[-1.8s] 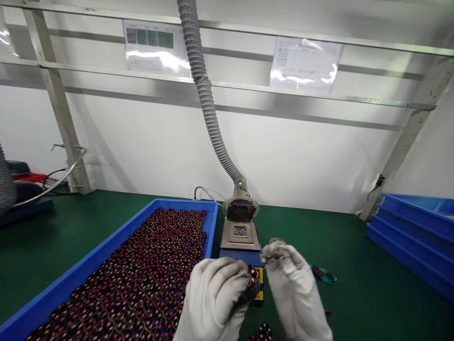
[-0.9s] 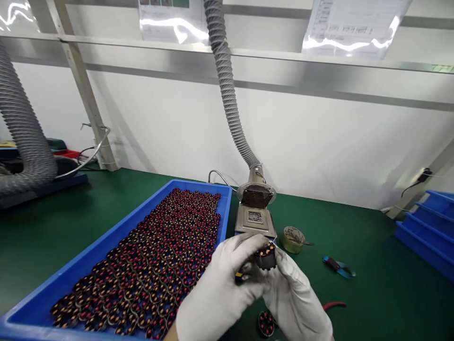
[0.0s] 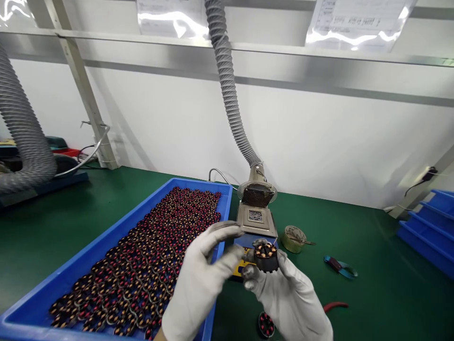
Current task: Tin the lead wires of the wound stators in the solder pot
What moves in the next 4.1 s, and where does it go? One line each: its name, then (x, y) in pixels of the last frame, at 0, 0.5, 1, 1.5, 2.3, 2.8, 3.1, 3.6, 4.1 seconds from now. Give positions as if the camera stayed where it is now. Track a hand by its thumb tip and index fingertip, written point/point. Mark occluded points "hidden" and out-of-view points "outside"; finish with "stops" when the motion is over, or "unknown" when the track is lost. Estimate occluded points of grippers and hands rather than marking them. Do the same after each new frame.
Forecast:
stator with copper-gold windings: (266, 257) (265, 262) (265, 257) (256, 260) (263, 255) (254, 270) (270, 263) (263, 268) (254, 270)
left hand: (246, 252)/(245, 234) (271, 287)/(276, 250) (274, 283)/(272, 243) (234, 243)/(234, 242) (250, 255)/(258, 255) (257, 249)/(261, 242) (246, 245)/(244, 227) (253, 251)/(247, 230) (253, 249)/(248, 231)
right hand: (279, 254)/(264, 247) (283, 256)/(271, 247) (281, 251)/(268, 243) (269, 256)/(252, 252) (273, 257)/(266, 239) (255, 275)/(257, 274) (264, 265)/(278, 269) (258, 275)/(273, 273) (252, 277)/(265, 272)

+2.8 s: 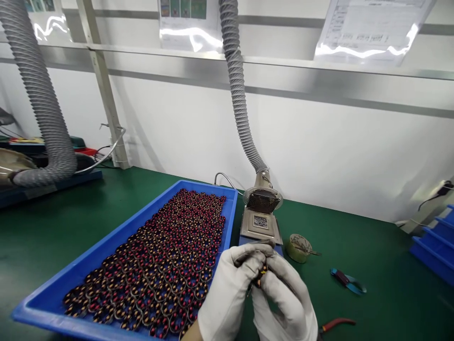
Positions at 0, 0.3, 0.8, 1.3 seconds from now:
stator with copper-gold windings: (260, 274) (277, 268) (270, 272) (261, 274)
left hand: (264, 253)/(267, 247) (254, 248)/(252, 231) (260, 255)/(254, 234) (261, 253)/(255, 234)
right hand: (261, 279)/(264, 277) (270, 270)/(285, 274) (264, 279)/(280, 277) (258, 281)/(271, 276)

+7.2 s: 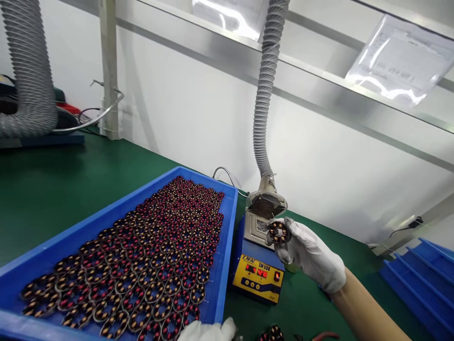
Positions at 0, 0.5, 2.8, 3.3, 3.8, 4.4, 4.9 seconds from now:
stator with copper-gold windings: (278, 233) (270, 274) hidden hidden hidden hidden hidden
stator with red windings: (265, 337) (265, 337) (265, 337) (265, 337) (265, 337) (280, 271) (278, 275)
right hand: (285, 220)/(275, 235) (276, 275)/(269, 255) (215, 207)/(220, 207) (232, 198)/(227, 181) outside (366, 291)/(336, 268) (341, 306)/(320, 268)

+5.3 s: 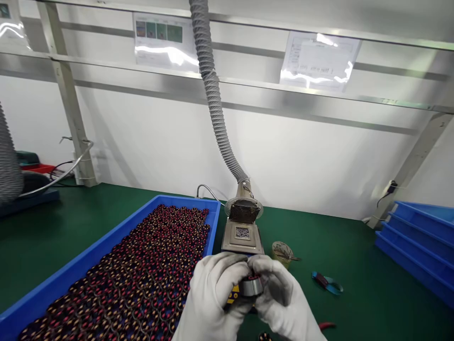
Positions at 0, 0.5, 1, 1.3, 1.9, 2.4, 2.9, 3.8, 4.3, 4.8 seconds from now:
stator with red windings: (250, 283) (252, 284) (250, 279) (253, 281) (252, 276) (250, 281) (256, 288) (253, 294) (258, 295) (254, 298)
left hand: (250, 295)/(250, 270) (244, 284)/(249, 276) (241, 282)/(248, 278) (243, 295)/(248, 268) (242, 283)/(246, 284) (228, 268)/(232, 272) (246, 290)/(247, 289) (246, 279)/(249, 261) (242, 281)/(235, 270) (240, 272)/(238, 259)
right hand: (261, 295)/(258, 267) (293, 273)/(286, 259) (257, 278)/(247, 264) (261, 272)/(247, 264) (250, 281)/(250, 266) (258, 277)/(246, 266) (260, 280)/(249, 276) (247, 299)/(252, 291) (250, 302)/(258, 301) (247, 309)/(252, 303)

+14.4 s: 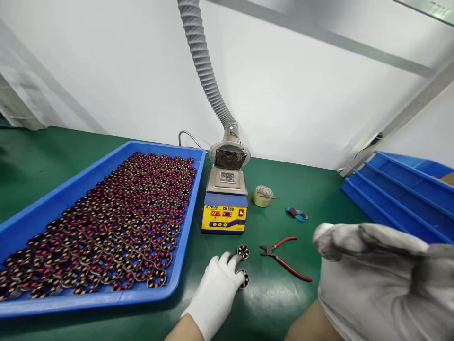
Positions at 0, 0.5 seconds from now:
stator with copper-gold windings: (242, 278) (248, 203)
left hand: (234, 284)/(242, 281) (237, 214)/(228, 194)
right hand: (441, 257)/(391, 243) (262, 207)/(244, 191)

